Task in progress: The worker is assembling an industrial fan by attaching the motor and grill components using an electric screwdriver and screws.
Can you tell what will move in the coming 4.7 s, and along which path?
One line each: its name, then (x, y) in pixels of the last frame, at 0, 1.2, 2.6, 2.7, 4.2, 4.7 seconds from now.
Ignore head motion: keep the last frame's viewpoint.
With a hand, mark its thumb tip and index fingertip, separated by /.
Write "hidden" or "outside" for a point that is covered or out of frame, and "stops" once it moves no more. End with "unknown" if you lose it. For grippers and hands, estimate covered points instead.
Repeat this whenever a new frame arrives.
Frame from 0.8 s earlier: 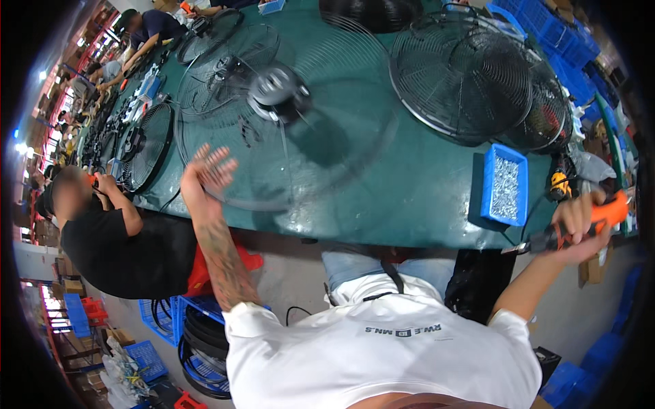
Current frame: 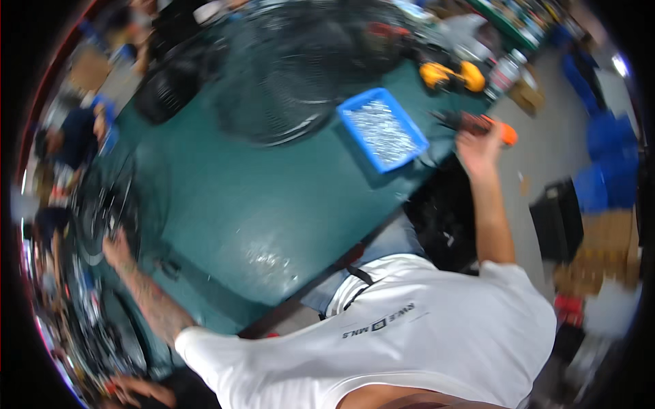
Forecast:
orange electric screwdriver: (477, 126) (435, 106) stops
black fan motor with handle: hidden hidden (416, 242) (406, 242) (294, 231) (294, 230)
left hand: (110, 230)/(113, 226) (371, 236)/(353, 197) (389, 235)/(374, 203) (378, 243)/(363, 208) (326, 252)/(272, 242) (325, 249)/(271, 244)
right hand: (493, 119)/(479, 120) (419, 210)/(418, 216) (428, 213)/(423, 210) (416, 201)/(407, 199) (318, 142)/(315, 133) (294, 97)/(298, 108)

